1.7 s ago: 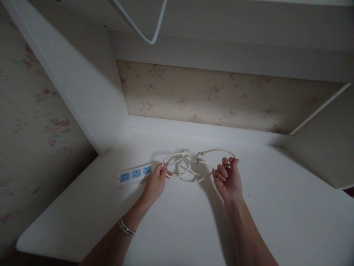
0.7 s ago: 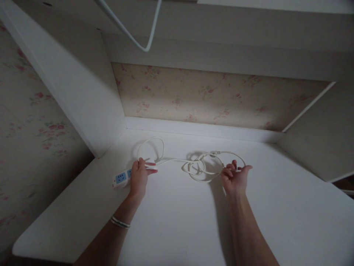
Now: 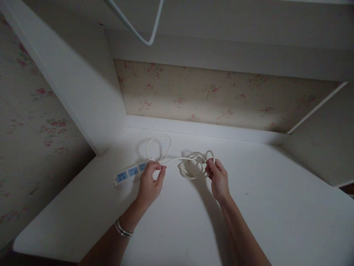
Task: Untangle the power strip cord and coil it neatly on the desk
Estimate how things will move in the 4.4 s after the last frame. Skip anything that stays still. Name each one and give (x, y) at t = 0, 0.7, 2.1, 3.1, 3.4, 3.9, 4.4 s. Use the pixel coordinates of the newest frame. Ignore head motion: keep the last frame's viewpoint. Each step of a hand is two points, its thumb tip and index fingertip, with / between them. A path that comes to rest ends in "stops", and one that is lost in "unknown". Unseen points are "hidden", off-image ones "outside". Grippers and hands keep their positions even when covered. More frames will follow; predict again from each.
white power strip with blue sockets and cord: (133, 171) (132, 172) (131, 172) (122, 173) stops
left hand: (164, 169)/(161, 170) (179, 181)/(185, 183) (158, 162)/(161, 165) (158, 165)/(159, 163) (156, 166)/(158, 164) (161, 169)/(162, 167) (160, 166)/(160, 159)
right hand: (209, 160)/(207, 166) (190, 174)/(186, 178) (230, 156)/(228, 150) unknown

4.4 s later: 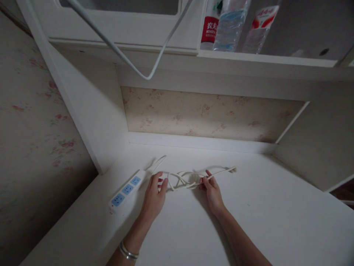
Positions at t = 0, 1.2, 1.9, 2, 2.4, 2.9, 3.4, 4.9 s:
left hand: (164, 180)/(164, 174) (166, 186)/(166, 189) (168, 182)/(169, 183) (170, 183)/(170, 183) (176, 189)/(178, 185) (184, 197)/(188, 194) (177, 189)/(178, 185) (167, 194)/(169, 185)
right hand: (203, 176)/(205, 170) (227, 174)/(225, 176) (201, 181)/(201, 182) (198, 182)/(198, 182) (195, 181)/(194, 183) (194, 182)/(195, 182) (197, 181)/(193, 183) (192, 189)/(191, 194)

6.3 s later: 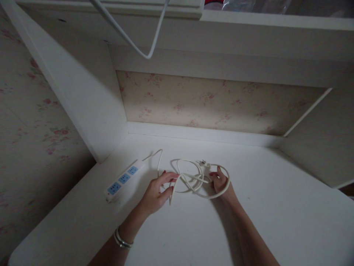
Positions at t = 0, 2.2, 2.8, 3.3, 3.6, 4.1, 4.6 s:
white power strip with blue sockets and cord: (124, 179) (118, 178) (121, 172) (122, 169) (117, 177) stops
left hand: (173, 187)/(178, 176) (163, 163)/(172, 156) (167, 154)/(168, 156) (158, 150)/(159, 152) (159, 166)/(161, 167) (190, 181)/(193, 179) (197, 187)/(197, 190)
right hand: (210, 175)/(210, 169) (267, 171)/(271, 177) (216, 195)/(211, 196) (232, 180)/(229, 179) (229, 184)/(227, 183) (224, 188)/(220, 186) (203, 189)/(200, 185)

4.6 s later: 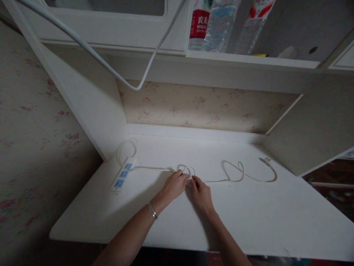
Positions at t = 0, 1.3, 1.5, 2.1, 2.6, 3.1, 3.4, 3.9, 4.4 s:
left hand: (188, 179)/(188, 181) (194, 185)/(192, 185) (189, 181)/(189, 184) (154, 167)/(153, 178) (148, 172)/(149, 179) (206, 187)/(209, 182) (198, 174)/(199, 171) (182, 165)/(181, 166) (172, 153)/(175, 153)
right hand: (193, 180)/(191, 177) (199, 181)/(196, 178) (200, 179)/(197, 176) (211, 175)/(211, 172) (206, 175)/(202, 179) (205, 174)/(203, 171) (202, 172)/(200, 170) (210, 169)/(208, 170) (214, 170)/(213, 173)

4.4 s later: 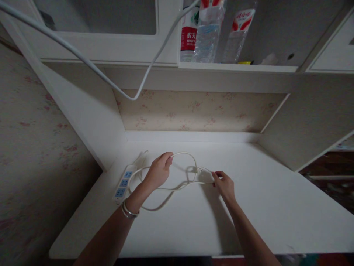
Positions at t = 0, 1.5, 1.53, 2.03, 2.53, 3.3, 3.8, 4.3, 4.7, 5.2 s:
white power strip with blue sockets and cord: (124, 183) (120, 185) (120, 185) (121, 185) (124, 180) (119, 183) (103, 177) (121, 175) (139, 177) (138, 187)
left hand: (171, 158)/(175, 158) (185, 143)/(186, 145) (185, 143)/(187, 144) (161, 157)/(162, 154) (140, 182)/(130, 171) (124, 186)/(115, 184) (108, 176)/(106, 178) (130, 177)/(119, 170) (141, 183)/(137, 171) (135, 189)/(149, 178)
right hand: (214, 172)/(213, 174) (182, 170)/(182, 171) (183, 168)/(182, 169) (219, 132)/(220, 136) unknown

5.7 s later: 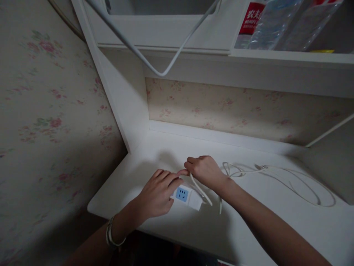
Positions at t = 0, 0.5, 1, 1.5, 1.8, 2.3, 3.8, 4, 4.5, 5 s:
white power strip with blue sockets and cord: (176, 192) (180, 198) (175, 194) (171, 181) (186, 206) (185, 193) (187, 190) (178, 167) (172, 157) (155, 150)
left hand: (172, 196)/(184, 184) (174, 205)/(195, 186) (174, 199)/(182, 177) (167, 182)/(177, 167) (180, 206)/(198, 196) (182, 200)/(194, 180) (195, 201)/(205, 172) (185, 176)/(185, 152) (180, 165)/(176, 143) (160, 155)/(154, 138)
right hand: (181, 169)/(189, 170) (183, 179)/(185, 179) (195, 190)/(194, 190) (200, 205)/(205, 209) (196, 178)/(208, 185) unknown

